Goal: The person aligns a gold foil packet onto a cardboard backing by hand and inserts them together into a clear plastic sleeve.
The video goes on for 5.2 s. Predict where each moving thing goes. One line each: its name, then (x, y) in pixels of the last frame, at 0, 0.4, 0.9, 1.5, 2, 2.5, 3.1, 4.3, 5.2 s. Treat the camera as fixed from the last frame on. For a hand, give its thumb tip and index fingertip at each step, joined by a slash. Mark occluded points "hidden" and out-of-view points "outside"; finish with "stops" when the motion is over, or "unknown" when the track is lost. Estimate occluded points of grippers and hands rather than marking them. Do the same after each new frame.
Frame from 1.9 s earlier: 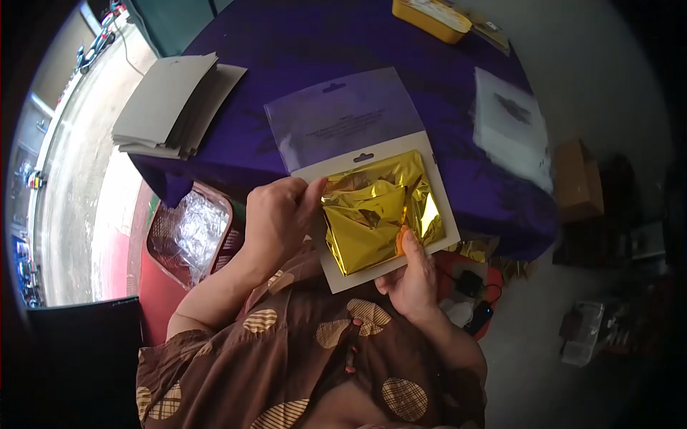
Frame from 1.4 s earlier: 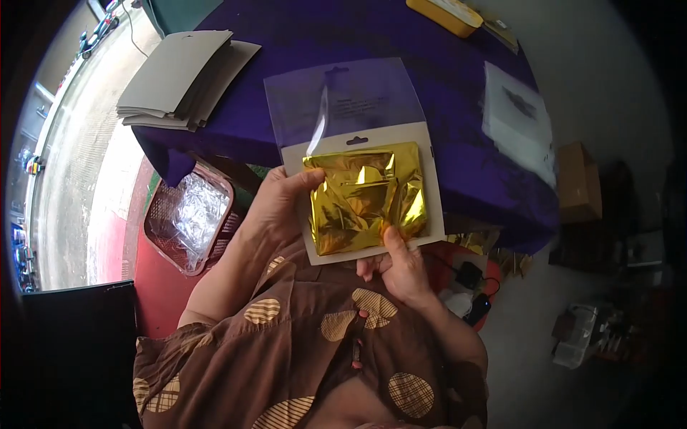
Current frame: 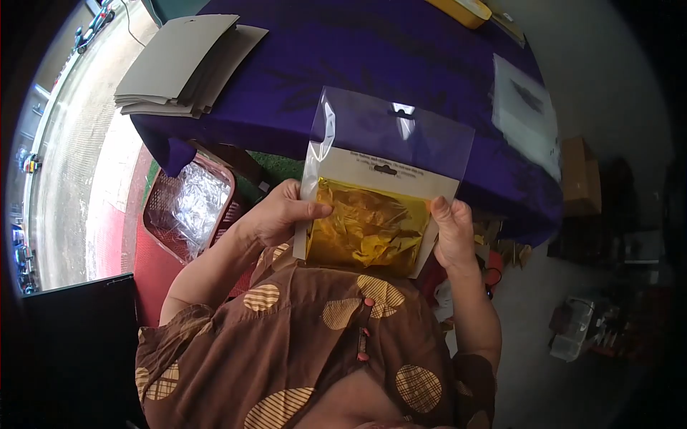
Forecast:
gold foil packet with cardboard backing in clear sleeve: (371, 214) (371, 220) (398, 118) (400, 109) (390, 105) (382, 94) (382, 95) (385, 115) (379, 114)
left hand: (328, 208)/(341, 199) (319, 256)/(335, 230) (357, 154)/(373, 165) (381, 170)/(374, 144) (390, 162)/(390, 128) (383, 155)/(393, 117) (378, 156)/(386, 110) (370, 174)/(387, 136) (393, 175)/(403, 124)
right hand: (439, 198)/(417, 194) (418, 251)/(403, 248) (486, 179)/(428, 181) (410, 174)/(383, 181) (407, 166)/(388, 177) (406, 166)/(386, 177) (402, 156)/(380, 170) (406, 175)/(388, 178) (399, 173)/(395, 195)

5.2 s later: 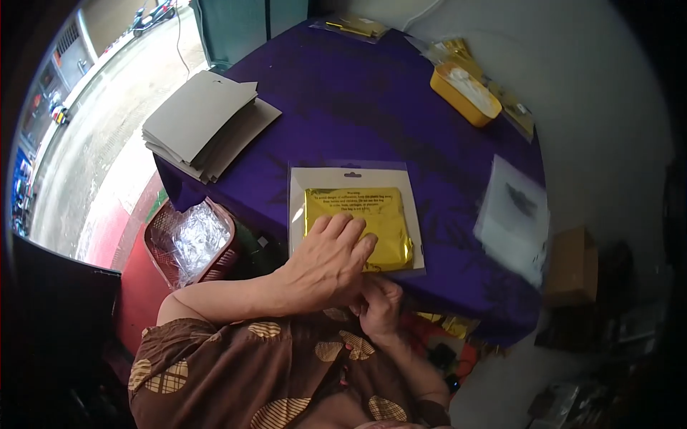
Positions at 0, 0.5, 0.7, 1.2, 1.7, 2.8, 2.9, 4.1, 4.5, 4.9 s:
gold foil packet with cardboard backing in clear sleeve: (355, 222) (355, 216) (355, 218) (375, 238) (388, 191) (381, 170) (371, 168) (382, 176) stops
thin white plastic straw: hidden hidden hidden hidden hidden hidden hidden (490, 99) (463, 210) (443, 236)
left hand: (355, 279)/(371, 238) (355, 270)/(362, 223) (357, 272)/(366, 231) (426, 203)/(451, 162) (412, 126)/(405, 129) (343, 198)/(374, 163) (346, 223)/(386, 189) (365, 224)/(397, 172) (397, 199)/(412, 157) (420, 207)/(418, 157)
right hand: (364, 276)/(356, 294) (361, 276)/(352, 294) (361, 277)/(350, 288) (425, 274)/(420, 283) (454, 186)/(441, 193) (478, 118)/(479, 125) (477, 104)/(477, 107) (495, 97)/(496, 101) (481, 225)/(478, 214) (457, 255)/(456, 241)

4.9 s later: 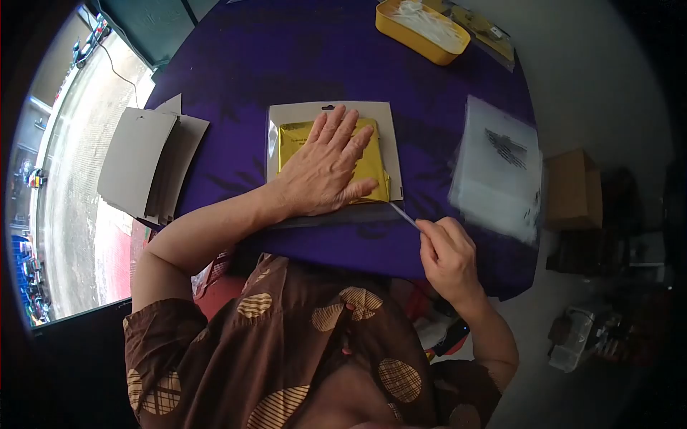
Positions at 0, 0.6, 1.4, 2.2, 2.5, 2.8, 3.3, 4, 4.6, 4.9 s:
thin white plastic straw: (407, 218) (407, 222) (397, 206) (394, 201) (397, 205) (393, 197) stops
left hand: (375, 189)/(365, 127) (358, 202)/(374, 163) (357, 202)/(362, 174) (359, 201)/(363, 188) (355, 198)/(361, 190) (355, 199)/(362, 188) (356, 200)/(363, 187) (355, 201)/(362, 188) (359, 193)/(371, 177) (359, 193)/(376, 173)
right hand: (426, 236)/(423, 223) (422, 246)/(424, 233) (410, 237)/(410, 217) (399, 222)/(401, 206) (401, 228)/(405, 212) (398, 219)/(398, 203) stops

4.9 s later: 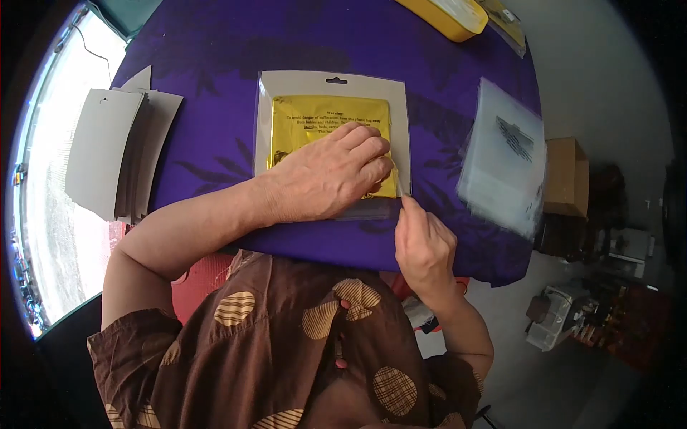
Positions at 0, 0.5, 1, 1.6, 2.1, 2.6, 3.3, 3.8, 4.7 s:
thin white plastic straw: (399, 183) (399, 184) (399, 183) (403, 192) (400, 184) (398, 185) (400, 188) (399, 187) (394, 198)
left hand: (365, 183)/(387, 162) (361, 184)/(387, 159) (363, 184)/(389, 162) (368, 201)/(387, 164) (365, 191)/(377, 171) (354, 192)/(368, 175) (355, 195)/(371, 175) (353, 194)/(372, 175) (360, 194)/(391, 171)
right hand: (404, 210)/(408, 196) (400, 212)/(405, 193) (405, 210)/(404, 191) (405, 216)/(411, 197) (401, 212)/(405, 193) (396, 212)/(399, 197) (397, 209)/(400, 196) (396, 208)/(397, 191) (415, 221)/(403, 194)

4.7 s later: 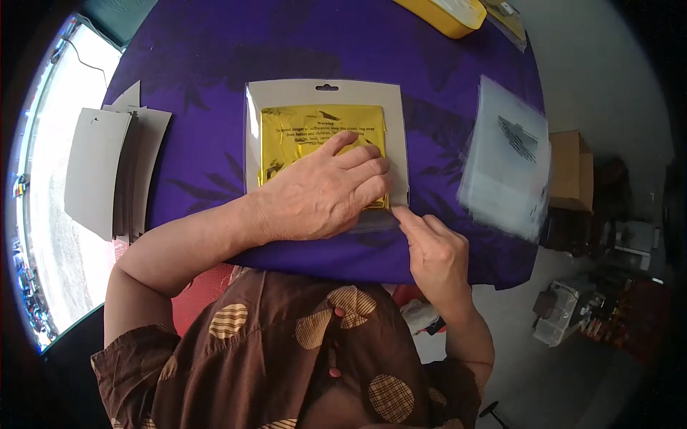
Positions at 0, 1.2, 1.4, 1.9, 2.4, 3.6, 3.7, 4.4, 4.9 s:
thin white plastic straw: (391, 209) (380, 247) (386, 245) (377, 245) (413, 232) (400, 214) (400, 212) (400, 203) (394, 176)
left hand: (354, 206)/(386, 183) (353, 213)/(388, 184) (354, 210)/(388, 182) (351, 203)/(386, 182) (359, 222)/(387, 186) (361, 205)/(387, 184) (360, 205)/(385, 184) (360, 208)/(384, 186) (365, 202)/(386, 181)
right hand: (412, 232)/(399, 206) (400, 240)/(385, 205) (413, 239)/(397, 202) (396, 240)/(387, 198) (421, 254)/(427, 248) (404, 240)/(409, 239) (405, 234)/(410, 222) (401, 241)/(411, 207) (398, 211)/(418, 190)

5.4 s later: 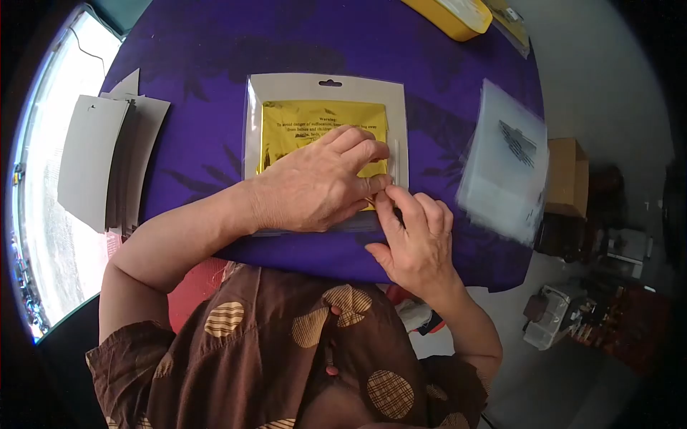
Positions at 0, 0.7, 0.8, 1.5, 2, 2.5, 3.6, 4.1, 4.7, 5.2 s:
left hand: (357, 204)/(385, 183) (354, 191)/(397, 147) (352, 186)/(401, 134) (308, 210)/(319, 144) (310, 208)/(326, 142) (228, 175)/(217, 171) (248, 216)/(248, 193) outside unknown
right hand: (370, 245)/(382, 198) (368, 238)/(365, 201) (345, 249)/(357, 190) (331, 251)/(344, 202) (292, 209)/(295, 115) (291, 221)/(291, 120) unknown

